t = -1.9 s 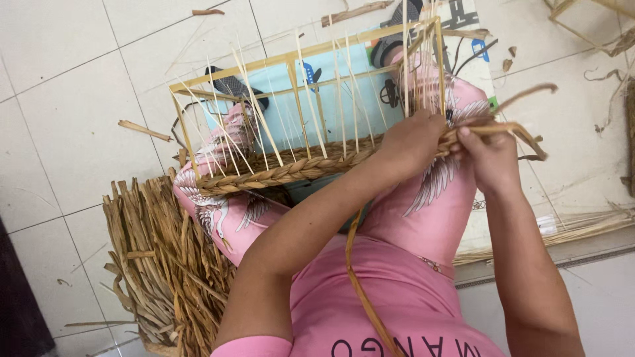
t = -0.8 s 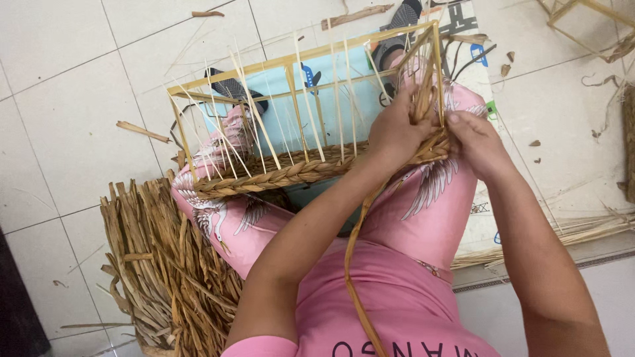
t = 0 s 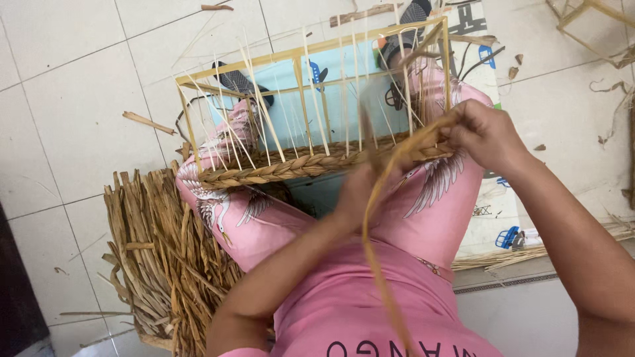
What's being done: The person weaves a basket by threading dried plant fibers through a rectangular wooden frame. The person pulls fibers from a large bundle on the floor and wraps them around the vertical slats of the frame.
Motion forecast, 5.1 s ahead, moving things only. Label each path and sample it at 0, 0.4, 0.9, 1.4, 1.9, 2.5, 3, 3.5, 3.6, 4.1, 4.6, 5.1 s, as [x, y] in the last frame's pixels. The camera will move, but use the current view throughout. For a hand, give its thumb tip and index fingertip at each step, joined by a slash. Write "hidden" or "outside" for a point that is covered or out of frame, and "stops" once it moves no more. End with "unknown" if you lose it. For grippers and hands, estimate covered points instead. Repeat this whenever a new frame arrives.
long dried fiber strand: [368, 243] [392, 240] [417, 231] [440, 220] [558, 236] [263, 235] [235, 235] [292, 162] [330, 109] [324, 120] [302, 111] [269, 123]
brown dried fiber strand: [369, 139] [275, 269] [276, 87] [264, 122] [273, 171] [273, 171] [303, 144] [330, 120] [330, 132] [326, 191] [257, 233] [195, 247]
left hand: [391, 168]/[396, 162] [265, 203]/[274, 185] [415, 141]/[411, 129] [423, 134]/[412, 141] [437, 158]/[448, 143] [416, 157]/[412, 132] [360, 116]/[383, 117] [127, 88]/[181, 90] [284, 128]/[287, 121] [416, 133]/[403, 134] [404, 150]/[413, 146] [396, 141]/[392, 137]
right hand: [443, 130]/[444, 126] [442, 124]/[444, 122] [442, 128]/[443, 124] [444, 130]/[445, 125] [436, 126]/[433, 118] [434, 117]/[430, 116] [420, 140]/[418, 129] [416, 137]/[421, 127] [416, 133]/[421, 125] [429, 130]/[427, 125] [414, 136]/[417, 130] [414, 122]/[408, 116]

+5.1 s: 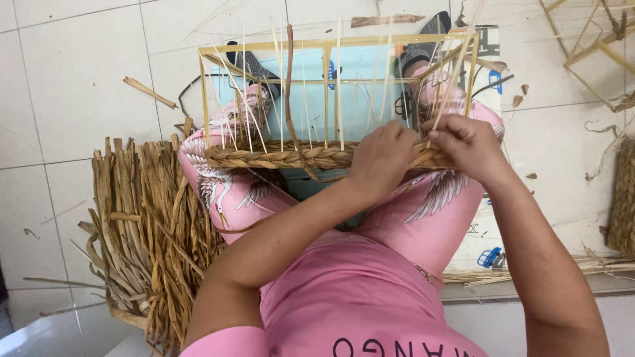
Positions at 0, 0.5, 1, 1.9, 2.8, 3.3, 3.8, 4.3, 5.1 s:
rectangular basket frame with slats and woven rim: [335, 105] [338, 108] [341, 106] [341, 107] [341, 109] [337, 108] [344, 104] [347, 109] [349, 104]
brown dried fiber strand: [243, 230] [270, 174] [333, 136] [272, 187] [259, 173] [257, 144] [298, 121] [328, 104] [324, 98]
brown dried fiber strand: hidden [394, 191] [385, 198] [385, 192] [392, 186] [308, 83] [409, 109] [390, 166] [293, 104]
left hand: [415, 152]/[412, 147] [394, 143]/[393, 139] [423, 137]/[416, 142] [376, 152]/[368, 149] [370, 155]/[364, 153] [361, 167]/[362, 156] [400, 124]/[401, 142] [374, 149]/[374, 145] [383, 154]/[385, 143]
right hand: [432, 135]/[427, 128] [423, 141]/[429, 130] [433, 150]/[434, 151] [418, 134]/[414, 129] [400, 150]/[401, 143] [406, 141]/[411, 139] [418, 140]/[418, 133] [406, 140]/[402, 135] [394, 139]/[397, 135]

